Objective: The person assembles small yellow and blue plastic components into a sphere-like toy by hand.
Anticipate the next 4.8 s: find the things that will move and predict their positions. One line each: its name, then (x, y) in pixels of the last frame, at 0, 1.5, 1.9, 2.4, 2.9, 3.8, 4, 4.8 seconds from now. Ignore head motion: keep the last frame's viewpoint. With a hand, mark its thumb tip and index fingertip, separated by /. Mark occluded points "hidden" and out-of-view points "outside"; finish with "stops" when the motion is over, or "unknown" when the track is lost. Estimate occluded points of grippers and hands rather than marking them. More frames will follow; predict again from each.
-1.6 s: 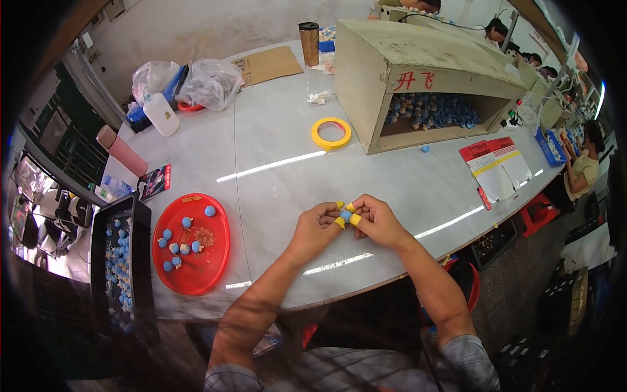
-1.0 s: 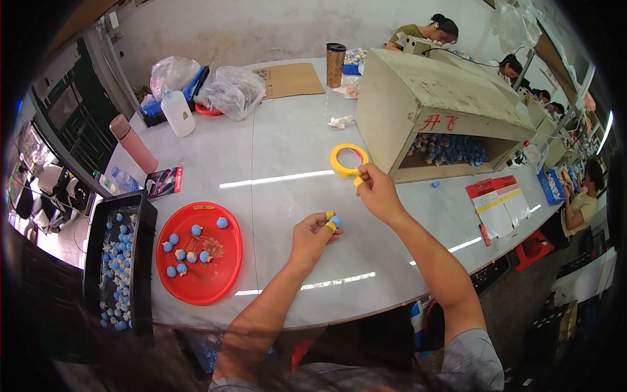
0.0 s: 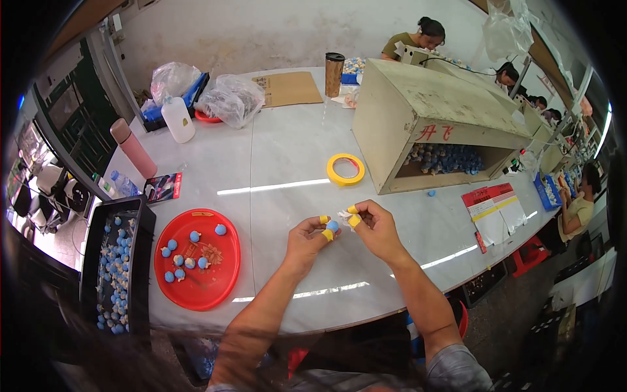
blue round toy figure: (332, 226) (329, 227) (334, 231) (350, 245) (351, 248) stops
crumpled white tissue: (346, 215) (341, 233) (353, 194) (346, 167) stops
left hand: (330, 231)/(329, 219) (329, 232)/(325, 221) (331, 232)/(333, 223) (346, 247)/(348, 240) (348, 251)/(347, 245) (347, 258)/(347, 252) (348, 259)/(348, 253) (348, 253)/(352, 249)
right hand: (352, 219)/(351, 212) (352, 236)/(349, 233) (360, 199)/(362, 192) (356, 246)/(355, 241) (356, 249)/(360, 245) (359, 256)/(362, 250) (359, 256)/(362, 251) (360, 250)/(361, 247)

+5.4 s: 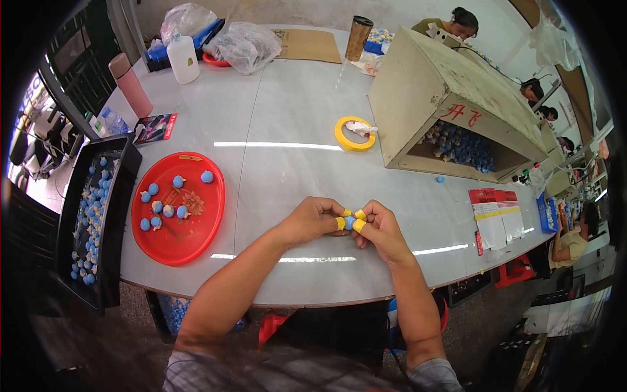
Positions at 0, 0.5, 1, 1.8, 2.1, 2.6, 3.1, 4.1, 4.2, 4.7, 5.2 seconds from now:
blue round toy figure: (349, 222) (349, 225) (349, 224) (350, 216) (350, 217) (352, 208) (352, 217) (352, 217) (350, 216) (334, 203) (260, 201)
left hand: (344, 221)/(348, 217) (345, 225)/(347, 220) (345, 224)/(349, 219) (345, 216)/(348, 212) (345, 218)/(347, 215) (343, 205)/(348, 202) (346, 221)/(357, 208) (345, 221)/(358, 205) (344, 221)/(355, 201) (335, 203)/(338, 185) (193, 191)/(181, 167)
right hand: (356, 222)/(360, 218) (354, 226)/(359, 221) (356, 224)/(360, 220) (359, 217)/(358, 214) (356, 219)/(358, 216) (353, 217)/(361, 210) (354, 227)/(363, 224) (352, 228)/(362, 227) (350, 229)/(359, 227) (356, 214)/(367, 213) (349, 207)/(361, 203)

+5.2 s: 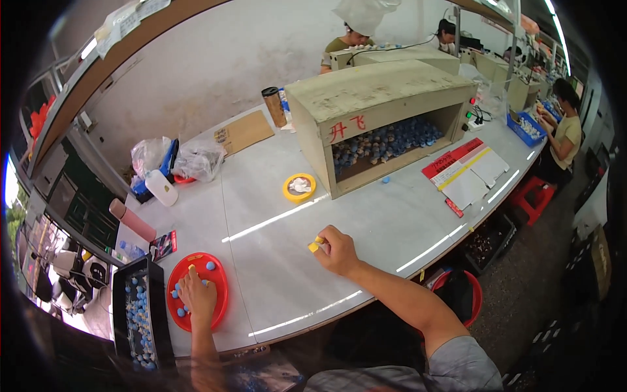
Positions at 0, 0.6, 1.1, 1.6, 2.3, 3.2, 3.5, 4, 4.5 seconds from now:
blue round toy figure: (250, 268) (196, 288) stops
blue round toy figure: hidden hidden (363, 180) (347, 209) (319, 255) (333, 267) stops
small translucent glue bottle: hidden hidden hidden hidden (480, 210) (360, 269) (358, 271) (353, 275) (350, 279)
left hand: (207, 278)/(193, 265) (310, 251)/(304, 239) (315, 248)/(311, 238) (332, 255)/(325, 248) (321, 255)/(320, 250) (330, 269)/(334, 262) (332, 272)/(337, 265) (331, 267)/(334, 263) (331, 266)/(334, 262)
right hand: (317, 245)/(324, 238) (367, 174)/(364, 161) (364, 188)/(364, 174) (333, 262)/(323, 245) (473, 209)/(485, 207) (351, 268)/(355, 259) (349, 270)/(352, 262) (344, 273)/(347, 265) (342, 277)/(346, 269)

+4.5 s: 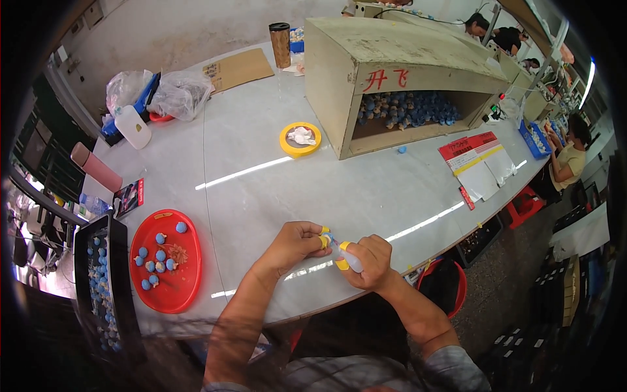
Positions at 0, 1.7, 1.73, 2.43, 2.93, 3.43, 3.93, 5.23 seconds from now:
blue round toy figure: (327, 239) (325, 237) (326, 236) (323, 228) (316, 223) (308, 212) (309, 208) (321, 215)
small translucent glue bottle: (350, 259) (372, 242) (375, 241) (455, 208) (448, 213) stops
small blue plastic cap piece: (402, 150) (402, 150) (402, 150) (402, 150) (402, 150) (346, 189) (315, 210) (324, 213)
left hand: (327, 239)/(329, 234) (323, 236)/(327, 232) (323, 235)/(327, 231) (319, 229)/(325, 221) (315, 227)/(317, 215) (312, 215)/(310, 205) (311, 210)/(308, 203) (318, 218)/(322, 209)
right hand: (342, 256)/(349, 248) (363, 245)/(375, 235) (365, 243)/(379, 230) (444, 211)/(455, 204) (402, 170)/(403, 159) (356, 184)/(350, 177) (328, 210)/(322, 200) (334, 218)/(326, 204)

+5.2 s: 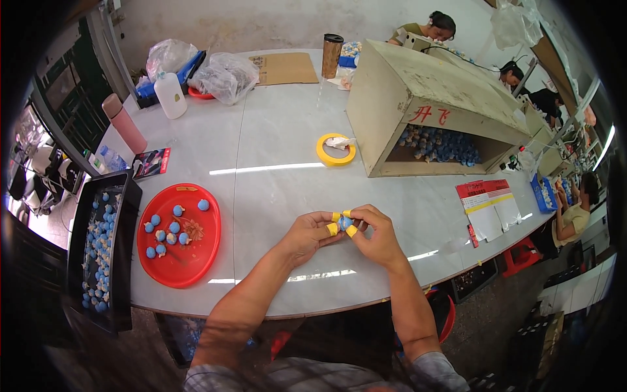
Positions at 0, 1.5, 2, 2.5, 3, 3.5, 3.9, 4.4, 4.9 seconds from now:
blue round toy figure: (343, 223) (344, 225) (343, 225) (341, 224) (334, 222) (333, 219) (333, 220) (344, 229) (344, 237)
left hand: (339, 225)/(343, 218) (341, 228)/(341, 220) (341, 226)/(343, 219) (337, 221)/(340, 220) (330, 219)/(334, 217) (329, 218)/(332, 216) (330, 219)/(333, 218) (340, 231)/(341, 222) (344, 242)/(344, 231)
right hand: (354, 229)/(350, 214) (352, 228)/(351, 215) (351, 227)/(352, 219) (347, 225)/(347, 221) (341, 219)/(340, 223) (339, 218)/(339, 222) (339, 219)/(341, 223) (347, 232)/(351, 229) (346, 238)/(353, 233)

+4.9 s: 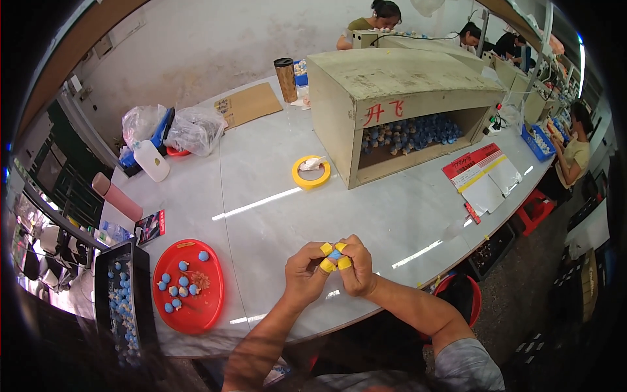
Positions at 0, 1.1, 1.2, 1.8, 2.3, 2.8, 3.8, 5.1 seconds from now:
blue round toy figure: (334, 256) (325, 243) (326, 244) stops
small blue plastic cap piece: (335, 254) (326, 241) (326, 242) (329, 248) stops
left hand: (334, 261)/(333, 250) (320, 243)/(323, 238) (321, 245)/(324, 239) (325, 253)/(326, 247) stops
right hand: (337, 256)/(341, 251) (331, 239)/(330, 237) (332, 240)/(331, 239) (337, 250)/(333, 247) (336, 249)/(333, 246) (335, 244)/(331, 240) (335, 246)/(332, 243) (337, 247)/(333, 245)

